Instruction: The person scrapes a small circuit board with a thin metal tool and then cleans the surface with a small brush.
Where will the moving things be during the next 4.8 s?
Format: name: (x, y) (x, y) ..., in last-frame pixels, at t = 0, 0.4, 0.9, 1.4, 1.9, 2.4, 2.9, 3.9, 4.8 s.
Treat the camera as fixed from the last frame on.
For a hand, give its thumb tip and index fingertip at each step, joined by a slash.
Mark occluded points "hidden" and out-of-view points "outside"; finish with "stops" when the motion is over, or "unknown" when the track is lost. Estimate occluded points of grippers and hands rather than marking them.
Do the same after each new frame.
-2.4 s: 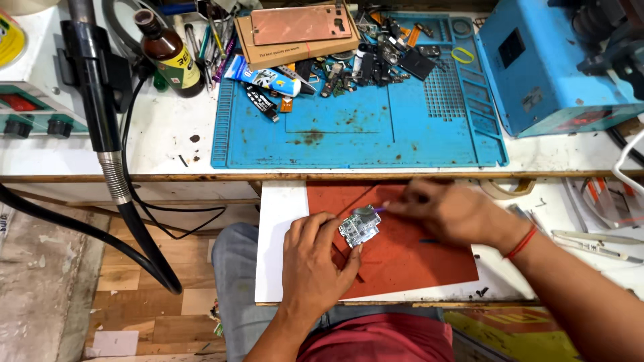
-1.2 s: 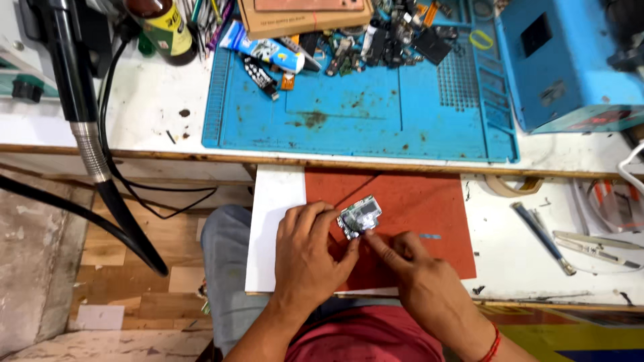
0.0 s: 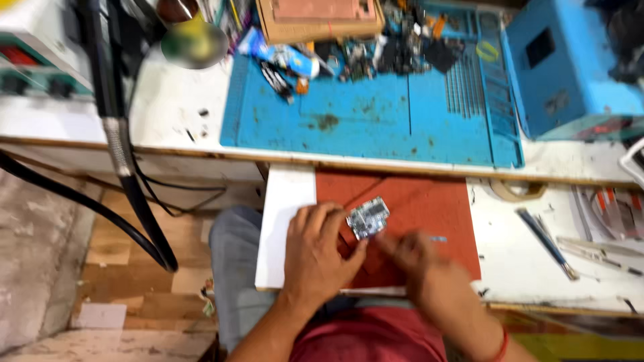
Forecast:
small purple brush: (377, 235) (375, 235) (365, 218) (374, 222) (370, 228) (368, 233) (367, 230) (381, 225) (371, 235)
right hand: (415, 269)/(380, 233) (420, 273)/(383, 236) (406, 258)/(376, 223) (413, 264)/(383, 229) (415, 263)/(380, 227) (415, 274)/(378, 234) (400, 250)/(373, 225) (412, 254)/(386, 224) (414, 263)/(386, 228)

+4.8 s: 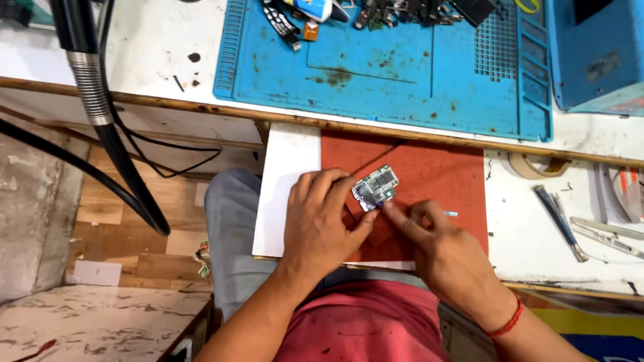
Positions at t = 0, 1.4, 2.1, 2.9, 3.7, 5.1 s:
right hand: (422, 235)/(396, 196) (416, 233)/(386, 197) (422, 238)/(389, 198) (417, 237)/(388, 202) (416, 235)/(385, 202) (418, 237)/(386, 196)

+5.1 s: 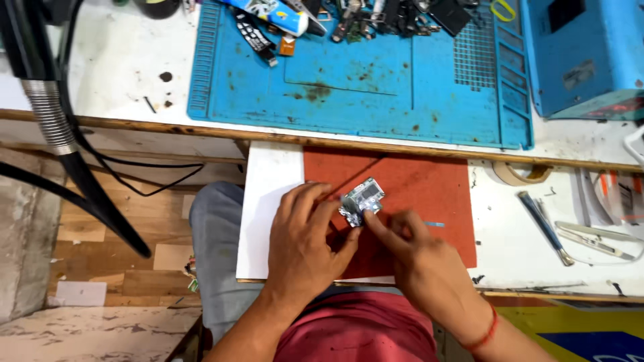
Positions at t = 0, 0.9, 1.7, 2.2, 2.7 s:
small purple brush: (358, 211) (365, 198) (352, 196) (366, 197) (372, 200)
right hand: (409, 246)/(374, 206) (400, 236)/(373, 203) (393, 238)/(367, 206) (405, 227)/(380, 194) (406, 232)/(383, 196)

